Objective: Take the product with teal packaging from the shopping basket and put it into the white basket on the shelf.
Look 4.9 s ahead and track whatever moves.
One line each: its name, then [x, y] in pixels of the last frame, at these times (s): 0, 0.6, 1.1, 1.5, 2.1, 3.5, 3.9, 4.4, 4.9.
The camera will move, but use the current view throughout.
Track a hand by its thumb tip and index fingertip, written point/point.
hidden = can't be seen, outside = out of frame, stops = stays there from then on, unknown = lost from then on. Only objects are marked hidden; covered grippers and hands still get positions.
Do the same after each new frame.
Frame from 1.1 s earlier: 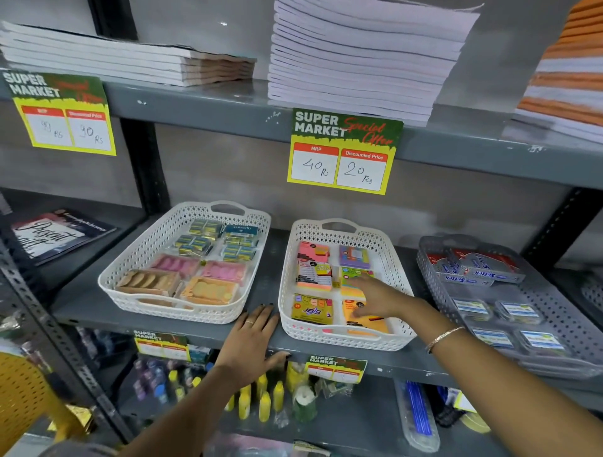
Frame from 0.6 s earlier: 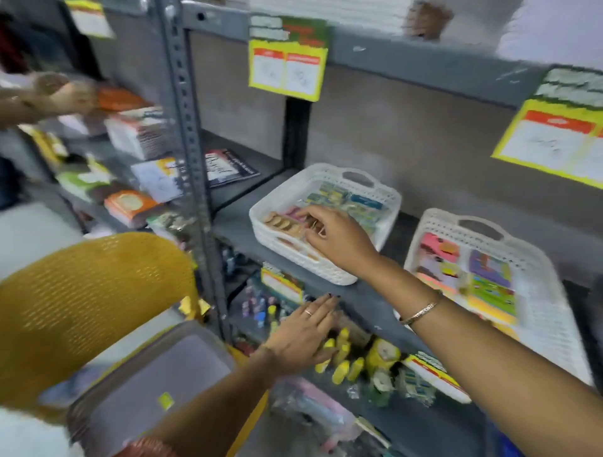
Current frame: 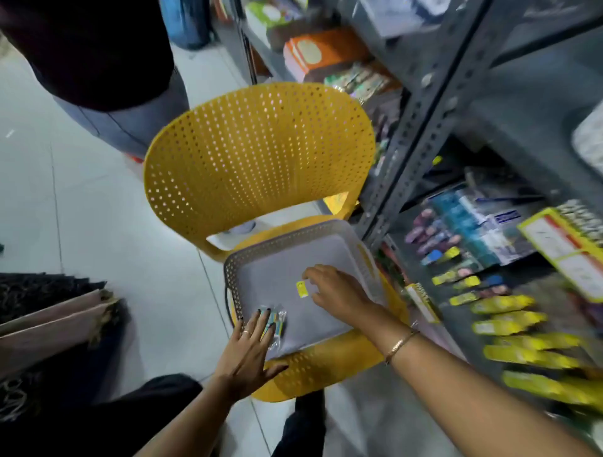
teal and yellow striped eraser pack: [276, 327] [276, 327] [283, 317] [310, 284] [550, 117] outside outside outside outside
left hand: [289, 359]/[268, 337] [273, 370]/[257, 349] [273, 370]/[260, 346] [275, 369]/[261, 338] [450, 271]/[397, 215] [563, 175]/[556, 115] [560, 178]/[561, 113] [552, 184]/[561, 113] [569, 176]/[564, 111]
right hand: [317, 290]/[304, 276] [282, 319]/[257, 309] [295, 323]/[285, 303] [315, 297]/[320, 275] [531, 157]/[560, 124] outside outside outside outside

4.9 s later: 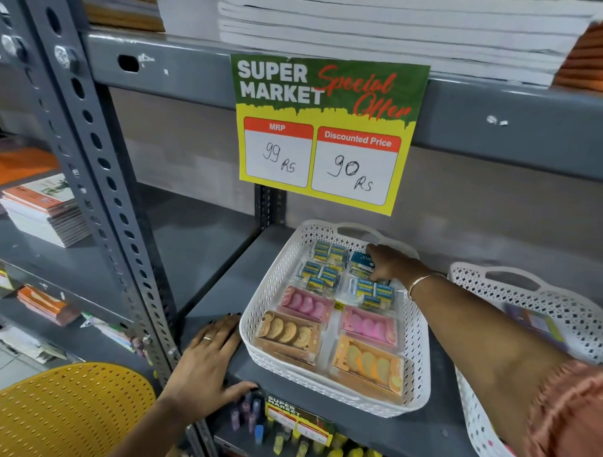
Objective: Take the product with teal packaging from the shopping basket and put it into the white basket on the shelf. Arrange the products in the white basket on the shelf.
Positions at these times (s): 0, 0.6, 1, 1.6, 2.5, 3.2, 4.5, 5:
left hand: [259, 378]/[242, 325] [258, 379]/[244, 324] [277, 312]/[272, 271] [302, 356]/[315, 327] [323, 348]/[332, 308] [517, 417]/[512, 395] outside outside
right hand: [371, 279]/[371, 259] [374, 281]/[368, 250] [354, 350]/[352, 314] [368, 386]/[362, 338] [379, 373]/[374, 316] outside outside outside

